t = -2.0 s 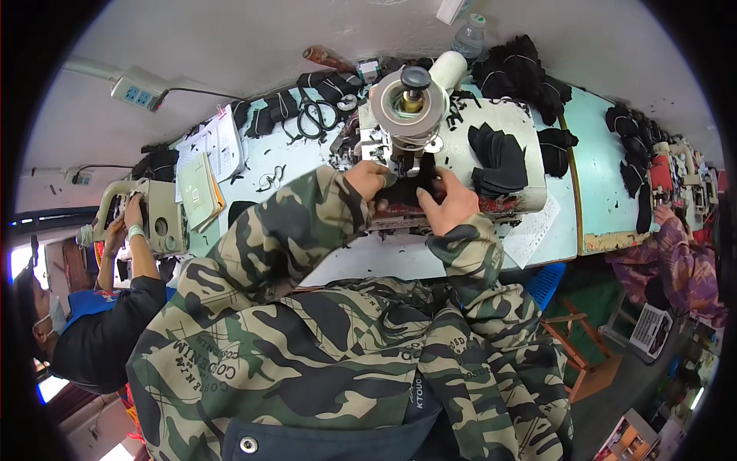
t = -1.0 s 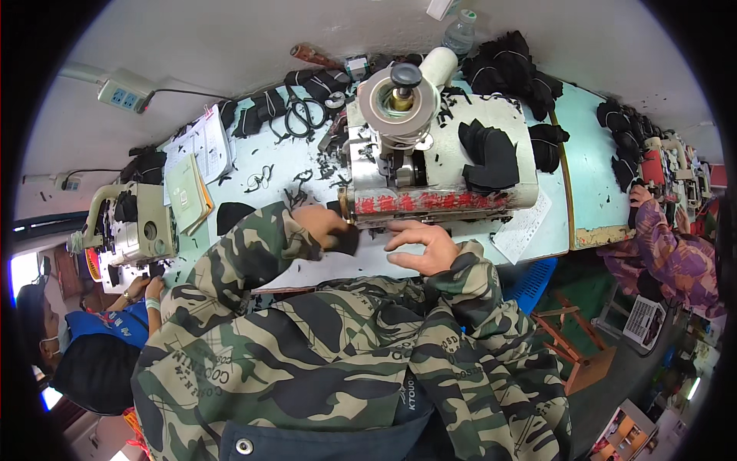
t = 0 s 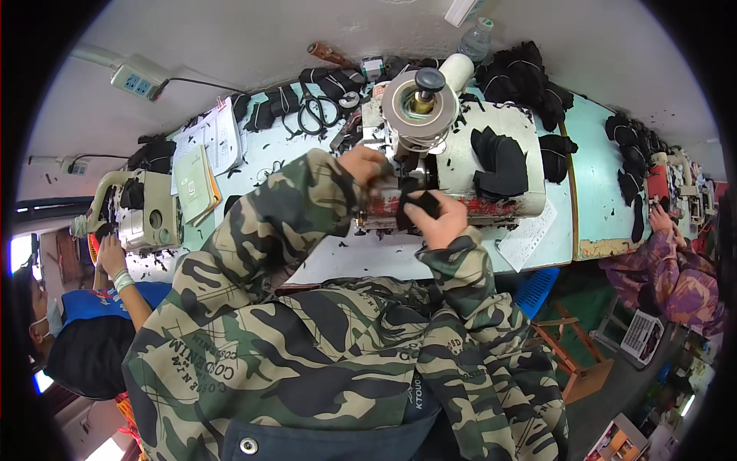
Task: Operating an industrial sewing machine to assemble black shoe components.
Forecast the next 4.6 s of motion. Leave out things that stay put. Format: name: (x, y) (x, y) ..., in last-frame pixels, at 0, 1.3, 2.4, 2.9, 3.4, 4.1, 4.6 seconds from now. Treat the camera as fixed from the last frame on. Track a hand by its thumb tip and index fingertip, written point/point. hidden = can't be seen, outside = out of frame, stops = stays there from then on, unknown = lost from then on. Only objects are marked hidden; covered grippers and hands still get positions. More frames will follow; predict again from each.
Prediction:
black fabric shoe piece: hidden (375, 233) (419, 197) hidden hidden hidden hidden
left hand: (385, 167)/(391, 176) (362, 233)/(376, 221) (377, 157)/(379, 166) (321, 220)/(322, 214) (323, 229)/(323, 220) (317, 209)/(319, 204) (317, 207)/(320, 202)
right hand: (409, 206)/(410, 195) (396, 244)/(392, 232) (428, 200)/(430, 189) (473, 196)/(484, 184) (423, 224)/(426, 212) (406, 235)/(409, 222) (403, 204)/(412, 194)

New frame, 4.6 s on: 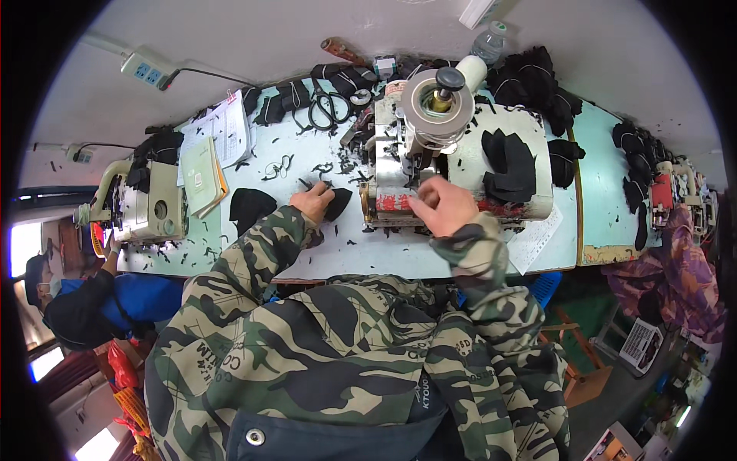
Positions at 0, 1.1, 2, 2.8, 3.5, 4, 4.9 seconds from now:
black fabric shoe piece: (336, 203) (390, 204) (553, 164) hidden hidden hidden hidden
black fabric shoe piece: hidden hidden (336, 202) (385, 237) (399, 216) (388, 188) (427, 199)
left hand: (326, 203)/(329, 198) (395, 194)/(396, 207) (335, 179)/(328, 172) (380, 249)/(396, 233) (398, 211)/(402, 221) (395, 177)/(397, 181) (395, 162)/(402, 172)
right hand: (413, 203)/(422, 194) (410, 203)/(410, 191) (542, 172)/(565, 154) (410, 237)/(409, 230) (420, 217)/(419, 199) (401, 203)/(400, 185) (435, 202)/(439, 190)

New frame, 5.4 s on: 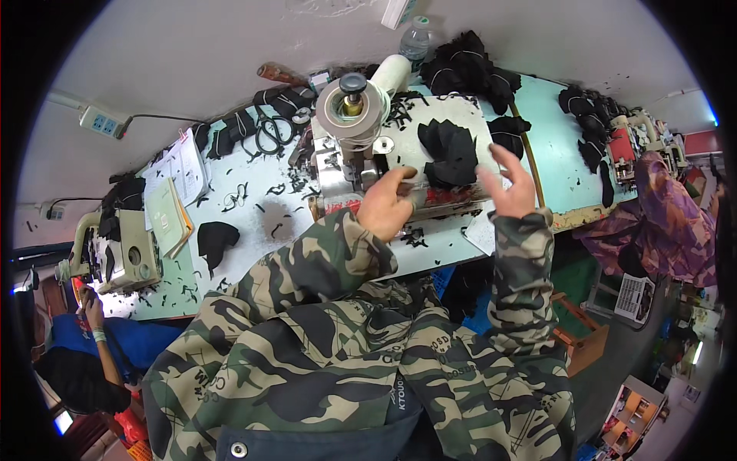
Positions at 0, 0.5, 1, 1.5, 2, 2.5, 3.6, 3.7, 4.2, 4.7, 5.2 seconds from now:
stack of black curved shoe pieces: (449, 154) (500, 150) (427, 158) (426, 159) (478, 210) (511, 216) stops
stack of black fabric shoe pieces: (215, 241) (215, 241) (215, 241) (215, 241) (215, 241) (204, 236) (179, 253) (235, 260) (395, 194) (416, 114) (417, 88)
left hand: (416, 194)/(411, 174) (487, 163)/(473, 133) (424, 167)/(420, 134) (430, 175)/(405, 118) (336, 285)/(335, 260) (205, 247)/(194, 245) (262, 249)/(255, 228) (266, 237)/(254, 215) (375, 246)/(377, 188) (400, 167)/(386, 114) (398, 160)/(390, 118)
right hand: (481, 170)/(492, 147) (486, 150)/(505, 139) (432, 173)/(425, 122) (437, 170)/(431, 139) (477, 233)/(498, 198) (485, 232)/(498, 212) (274, 262)/(286, 252) (317, 286)/(325, 262) (444, 220)/(456, 198) (412, 171)/(411, 132) (389, 174)/(388, 153)

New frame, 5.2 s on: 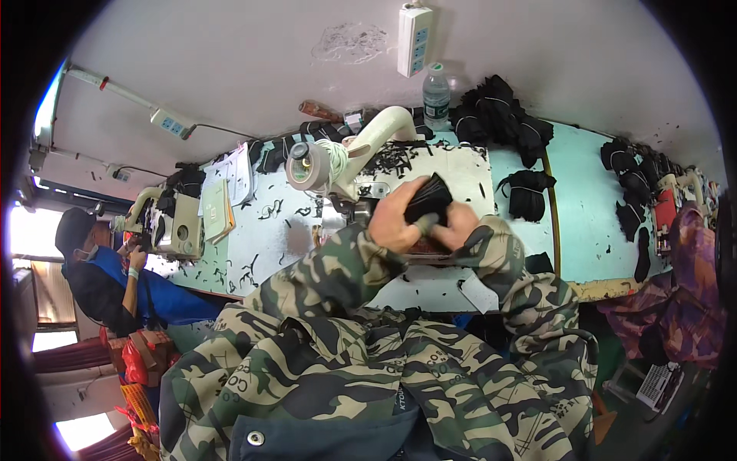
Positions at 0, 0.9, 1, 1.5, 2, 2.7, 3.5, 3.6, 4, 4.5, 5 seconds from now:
stack of black fabric shoe pieces: (430, 201) (247, 277) (239, 280) (286, 256) (270, 256) (282, 255) (243, 261) (279, 254) (295, 249) (258, 271) (291, 250)
black fabric shoe piece: hidden hidden hidden (352, 229) (420, 177) (422, 200) hidden hidden hidden hidden hidden
left hand: (430, 220)/(428, 178) (335, 262)/(345, 260) (345, 266)/(352, 271) (341, 227)/(346, 228) (335, 240)/(336, 242) (341, 233)/(344, 234) (342, 270)/(349, 268) (337, 235)/(342, 231) (350, 225)/(356, 222) (336, 280)/(343, 285) (337, 226)/(341, 225)
right hand: (423, 228)/(426, 205) (378, 283)/(383, 287) (354, 265)/(358, 262) (372, 231)/(378, 221) (422, 202)/(414, 193) (360, 237)/(366, 232) (402, 223)/(404, 217) (379, 241)/(384, 234) (370, 238)/(379, 220) (405, 230)/(416, 222) (370, 232)/(378, 228)

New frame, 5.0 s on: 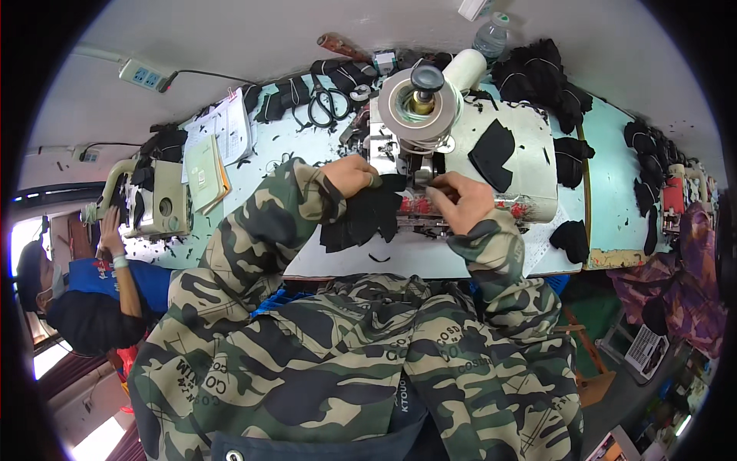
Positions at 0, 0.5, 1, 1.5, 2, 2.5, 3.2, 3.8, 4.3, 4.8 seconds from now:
stack of black fabric shoe pieces: (364, 218) (359, 210) (365, 216) (361, 220) (367, 215) (376, 217) (372, 220) (379, 218) (363, 219) (381, 273)
black fabric shoe piece: hidden hidden hidden (435, 191) (499, 152) hidden hidden hidden hidden hidden
left hand: (378, 182)/(378, 182) (370, 179)/(382, 177) (380, 183)/(378, 184) (380, 193)/(384, 195) (388, 182)/(393, 179) (398, 178)/(396, 175) (398, 181)/(394, 179) (398, 181)/(394, 179) (381, 180)/(377, 177) (401, 246)/(406, 247)
right hand: (431, 190)/(435, 185) (420, 194)/(432, 178) (496, 169)/(495, 159) (450, 178)/(447, 165) (427, 191)/(435, 171) (432, 194)/(445, 175) (424, 196)/(434, 174) (439, 190)/(448, 172) (478, 174)/(482, 161) (488, 165)/(489, 155)

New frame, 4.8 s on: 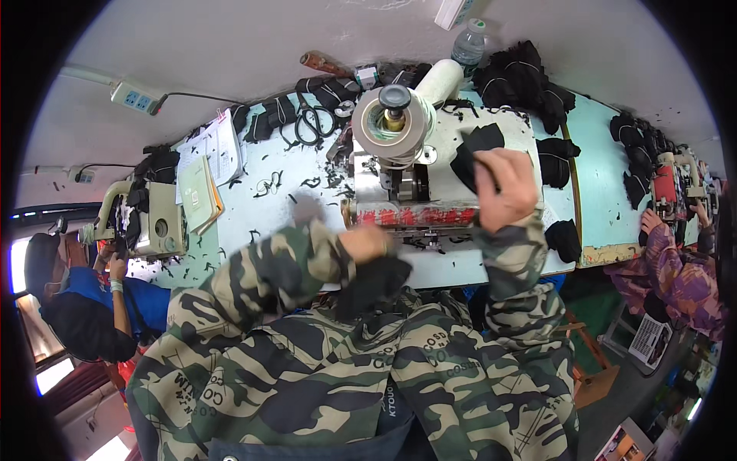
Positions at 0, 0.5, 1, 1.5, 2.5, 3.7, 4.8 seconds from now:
stack of black fabric shoe pieces: (373, 286) (366, 253) (357, 224) (383, 271) (352, 234) (369, 251) (350, 230)
left hand: (392, 258)/(397, 258) (378, 220)/(384, 221) (378, 195)/(384, 194) (393, 242)/(395, 238) (366, 196)/(362, 197) (395, 231)/(400, 226) (374, 198)/(378, 199)
right hand: (471, 172)/(471, 162) (392, 220)/(393, 221) (411, 199)/(418, 184) (452, 201)/(455, 189) (467, 183)/(472, 170) (451, 187)/(448, 171) (405, 204)/(408, 185)

